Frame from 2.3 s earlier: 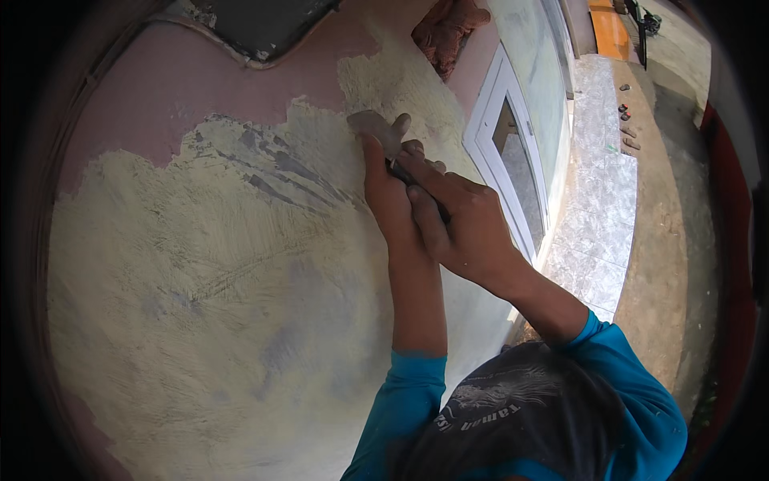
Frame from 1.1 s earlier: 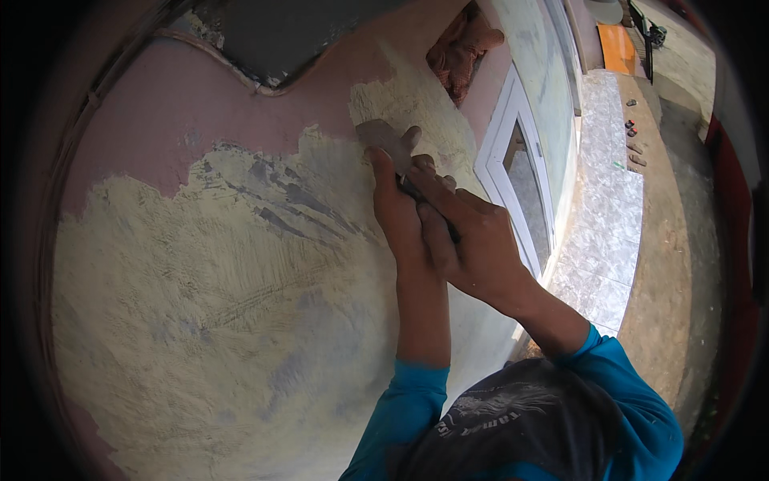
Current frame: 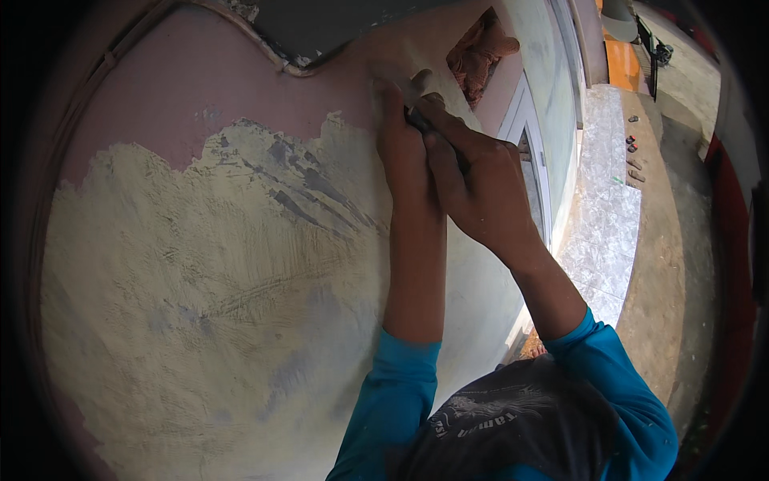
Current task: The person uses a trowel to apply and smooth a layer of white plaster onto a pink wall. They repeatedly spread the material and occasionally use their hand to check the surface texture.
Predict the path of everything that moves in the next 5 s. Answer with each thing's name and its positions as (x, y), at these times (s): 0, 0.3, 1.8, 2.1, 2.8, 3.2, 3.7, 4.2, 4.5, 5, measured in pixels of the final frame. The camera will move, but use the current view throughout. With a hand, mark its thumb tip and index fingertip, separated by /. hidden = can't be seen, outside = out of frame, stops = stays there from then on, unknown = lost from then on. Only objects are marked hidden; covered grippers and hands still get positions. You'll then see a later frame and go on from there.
metal putty knife with dark handle: (408, 99) (412, 107) (421, 169) (419, 164) (416, 170) (410, 148) (415, 162) (409, 138) (412, 145) (416, 158)
left hand: (380, 97)/(428, 91) (379, 98)/(423, 92) (383, 155)/(435, 145) (376, 152)/(431, 138) (378, 148)/(430, 137) (377, 142)/(426, 131) (375, 145)/(429, 134) (378, 168)/(430, 152) (374, 143)/(427, 130) (374, 136)/(421, 123)
right hand: (441, 158)/(428, 121) (440, 155)/(428, 118) (446, 226)/(431, 186) (442, 222)/(429, 175) (445, 214)/(428, 171) (442, 209)/(428, 165) (442, 216)/(427, 173) (446, 214)/(430, 168) (448, 213)/(433, 169) (443, 200)/(430, 158)

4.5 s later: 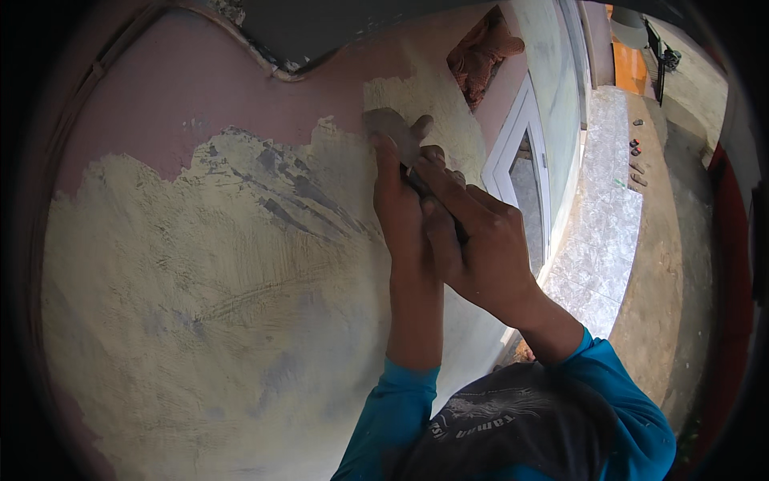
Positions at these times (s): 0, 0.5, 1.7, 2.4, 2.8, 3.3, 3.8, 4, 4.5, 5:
metal putty knife with dark handle: (407, 149) (411, 163) (403, 133) (399, 101) (412, 121) (408, 91) (442, 224) (441, 235) (440, 234) (426, 193)
left hand: (369, 146)/(425, 132) (370, 139)/(419, 125) (369, 117)/(418, 107) (369, 102)/(420, 95) (377, 104)/(427, 99) (379, 89)/(428, 86) (425, 215)/(457, 202) (425, 233)/(455, 215) (426, 235)/(455, 219) (411, 185)/(446, 165)
right hand: (441, 219)/(428, 175) (437, 207)/(425, 164) (433, 187)/(420, 143) (427, 169)/(415, 129) (432, 163)/(421, 121) (431, 137)/(421, 100) (467, 268)/(454, 230) (469, 283)/(455, 247) (466, 286)/(454, 245) (450, 239)/(436, 194)

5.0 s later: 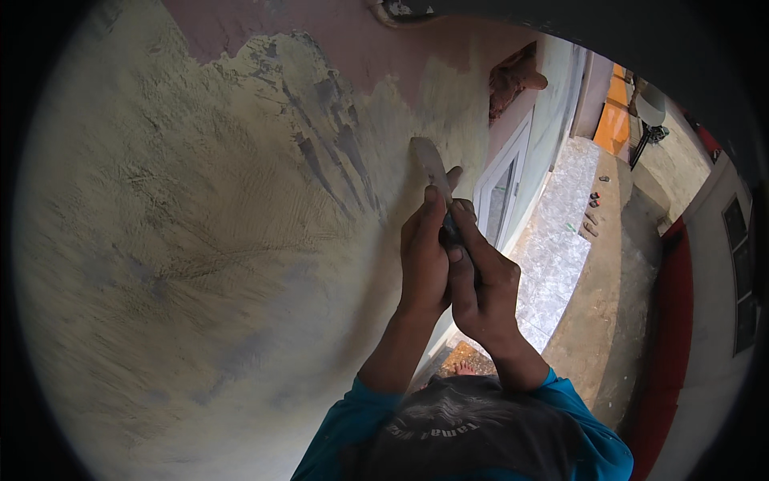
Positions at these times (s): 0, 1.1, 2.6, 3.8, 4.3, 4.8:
metal putty knife with dark handle: (441, 190) (450, 149) (438, 170) (438, 160) (440, 163) (444, 136)
left hand: (429, 178)/(459, 169) (427, 152)/(462, 145) (417, 141)/(451, 143) (420, 139)/(451, 136) (421, 130)/(452, 132) (422, 128)/(456, 129)
right hand: (460, 242)/(456, 194) (466, 220)/(460, 175) (461, 210)/(454, 165) (465, 210)/(458, 168) (461, 204)/(455, 159) (460, 203)/(453, 160)

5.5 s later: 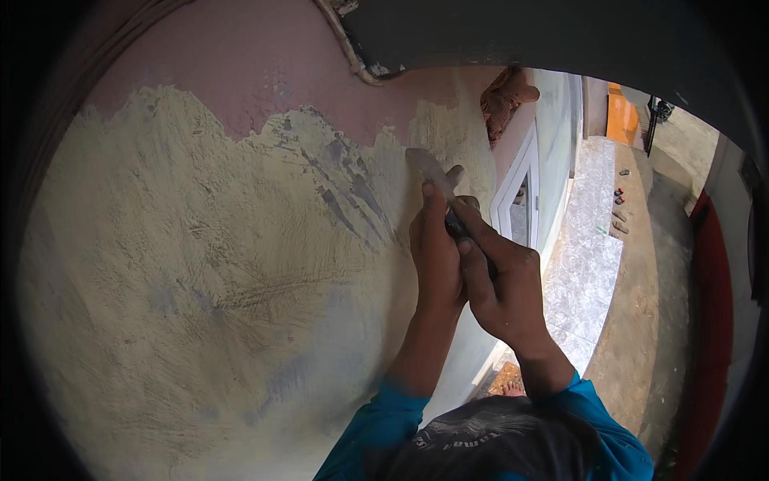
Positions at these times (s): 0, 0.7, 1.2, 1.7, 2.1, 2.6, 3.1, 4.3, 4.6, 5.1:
metal putty knife with dark handle: (445, 192) (438, 165) (435, 187) (438, 179) (433, 165) (439, 198) (438, 186) (423, 179) (422, 162) (421, 184)
left hand: (424, 170)/(458, 166) (420, 165)/(453, 159) (416, 165)/(448, 157) (411, 158)/(447, 151) (414, 161)/(452, 154) (415, 174)/(453, 164) (414, 172)/(449, 165) (403, 169)/(434, 158) (403, 159)/(434, 155) (394, 176)/(430, 165)
right hand: (471, 229)/(459, 190) (465, 231)/(453, 192) (463, 229)/(449, 190) (458, 215)/(445, 179) (462, 223)/(449, 187) (466, 236)/(453, 195) (459, 237)/(449, 196) (455, 226)/(441, 186) (452, 216)/(437, 176) (457, 236)/(440, 198)

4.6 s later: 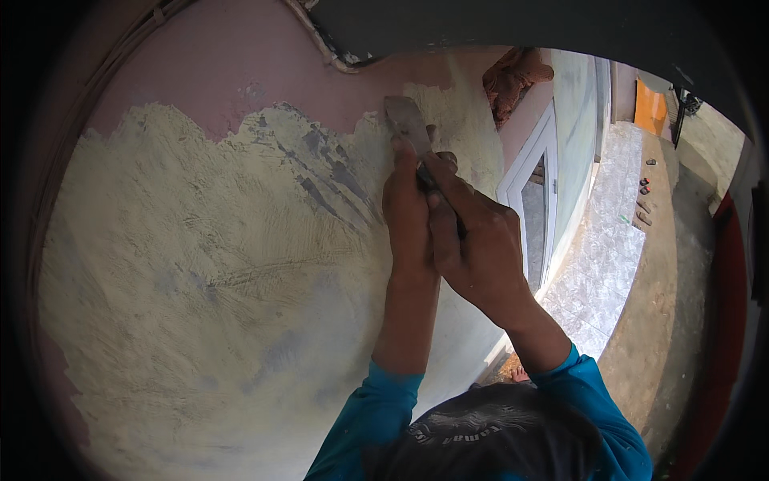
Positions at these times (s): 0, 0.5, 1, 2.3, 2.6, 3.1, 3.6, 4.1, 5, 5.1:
metal putty knife with dark handle: (419, 146) (418, 169) (423, 171) (428, 165) (420, 160) (424, 159) (417, 159) (420, 150) (426, 150) (420, 138)
left hand: (398, 142)/(438, 136) (389, 160)/(432, 147) (386, 154)/(433, 144) (388, 147)/(432, 133) (386, 146)/(423, 130) (381, 143)/(422, 128) (370, 146)/(430, 144) (382, 142)/(429, 128) (386, 128)/(438, 127) (386, 127)/(442, 135)
right hand: (448, 206)/(434, 161) (452, 228)/(436, 186) (454, 225)/(437, 184) (452, 207)/(437, 168) (451, 207)/(434, 170) (450, 205)/(432, 168) (445, 209)/(425, 169) (454, 210)/(437, 171) (451, 194)/(438, 157) (453, 193)/(440, 156)

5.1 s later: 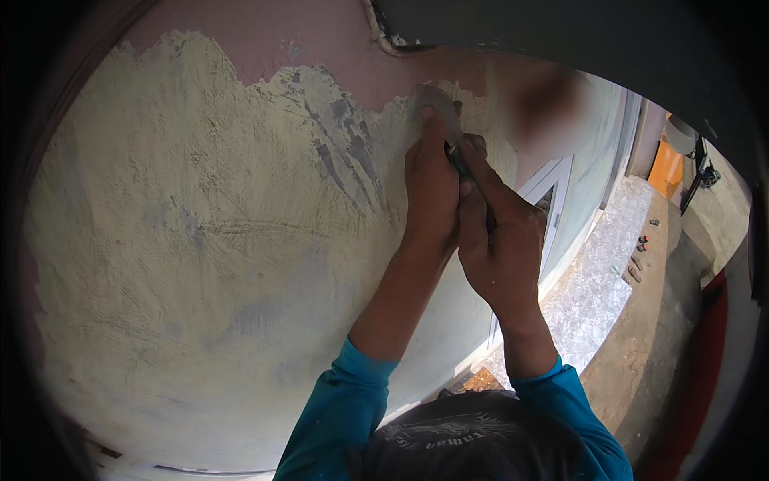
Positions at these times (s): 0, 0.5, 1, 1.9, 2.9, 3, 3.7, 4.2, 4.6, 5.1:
metal putty knife with dark handle: (452, 131) (448, 114) (452, 131) (464, 127) (455, 117) (452, 132) (439, 232) (434, 249) (462, 253) (468, 220)
left hand: (421, 111)/(473, 134) (423, 104)/(472, 128) (432, 106)/(478, 137) (442, 105)/(483, 130) (429, 102)/(477, 127) (427, 109)/(470, 127) (418, 219)/(450, 209) (409, 239)/(442, 227) (450, 241)/(471, 242) (461, 208)/(479, 212)
right hand: (472, 191)/(467, 154) (467, 179)/(461, 145) (471, 183)/(466, 147) (478, 183)/(474, 145) (469, 182)/(465, 147) (467, 173)/(465, 136) (447, 285)/(449, 246) (444, 303)/(446, 263) (468, 297)/(476, 263) (468, 266)/(476, 230)

